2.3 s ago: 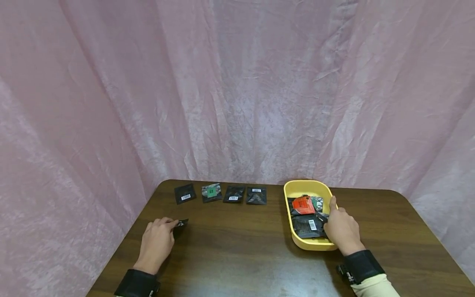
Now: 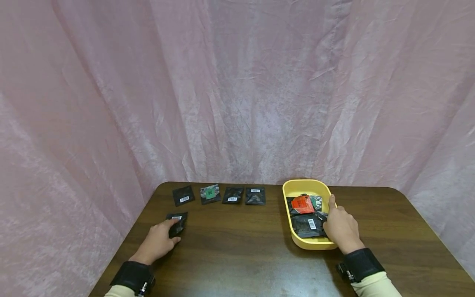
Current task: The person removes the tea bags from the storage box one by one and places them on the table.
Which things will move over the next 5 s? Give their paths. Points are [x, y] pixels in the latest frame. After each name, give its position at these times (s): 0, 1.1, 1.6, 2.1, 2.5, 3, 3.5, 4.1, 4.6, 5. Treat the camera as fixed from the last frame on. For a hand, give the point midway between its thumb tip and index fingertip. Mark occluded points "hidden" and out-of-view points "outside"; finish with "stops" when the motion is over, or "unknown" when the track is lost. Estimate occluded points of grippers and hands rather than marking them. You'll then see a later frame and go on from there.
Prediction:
black tea bag with barcode label: [306, 225] [306, 225] [306, 225] [312, 227] [313, 226] [312, 222] [312, 220] [314, 217] [313, 211] [302, 204]
left hand: [178, 228] [290, 227] [310, 227] [309, 230] [307, 229] [302, 225] [305, 222] [310, 218] [309, 208] [297, 206]

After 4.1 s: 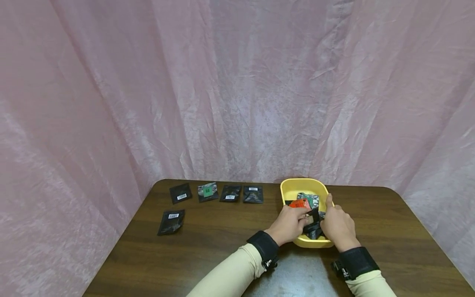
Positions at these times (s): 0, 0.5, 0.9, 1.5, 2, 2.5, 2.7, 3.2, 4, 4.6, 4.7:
black tea bag with barcode label: [312, 215] [311, 209] [301, 202] [248, 209] [209, 217] [208, 221] [207, 219] [206, 216] [205, 215] [201, 216] [201, 216]
left hand: [307, 216] [306, 207] [295, 205] [243, 211] [203, 217] [201, 225] [201, 225] [209, 218] [208, 217] [211, 218] [218, 219]

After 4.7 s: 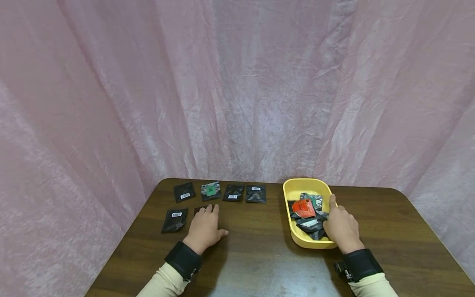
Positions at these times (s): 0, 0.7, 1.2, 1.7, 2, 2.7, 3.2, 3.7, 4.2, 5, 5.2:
black and white tea bags held together: hidden hidden hidden hidden hidden [317, 214] [318, 209] [317, 208] [316, 207] [294, 198] [278, 200]
left hand: [221, 218] [294, 223] [312, 230] [305, 230] [305, 229] [308, 223] [309, 211] [308, 208] [307, 207] [285, 198] [269, 201]

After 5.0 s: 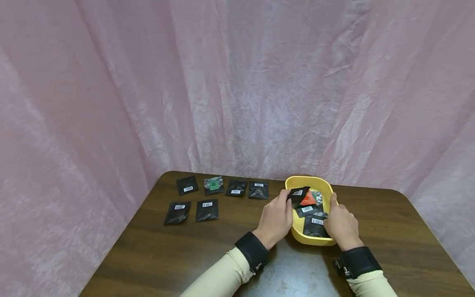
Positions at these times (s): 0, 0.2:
black and white tea bags held together: [298, 196] [282, 197]
left hand: [289, 196] [273, 198]

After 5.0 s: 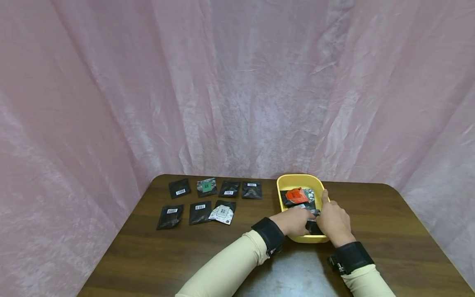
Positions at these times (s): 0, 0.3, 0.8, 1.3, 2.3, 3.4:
black tea bag with barcode label: [312, 227] [313, 225] [313, 222] [313, 223] [313, 221] [299, 207]
left hand: [310, 227] [307, 227] [312, 226] [308, 222] [307, 225] [295, 205]

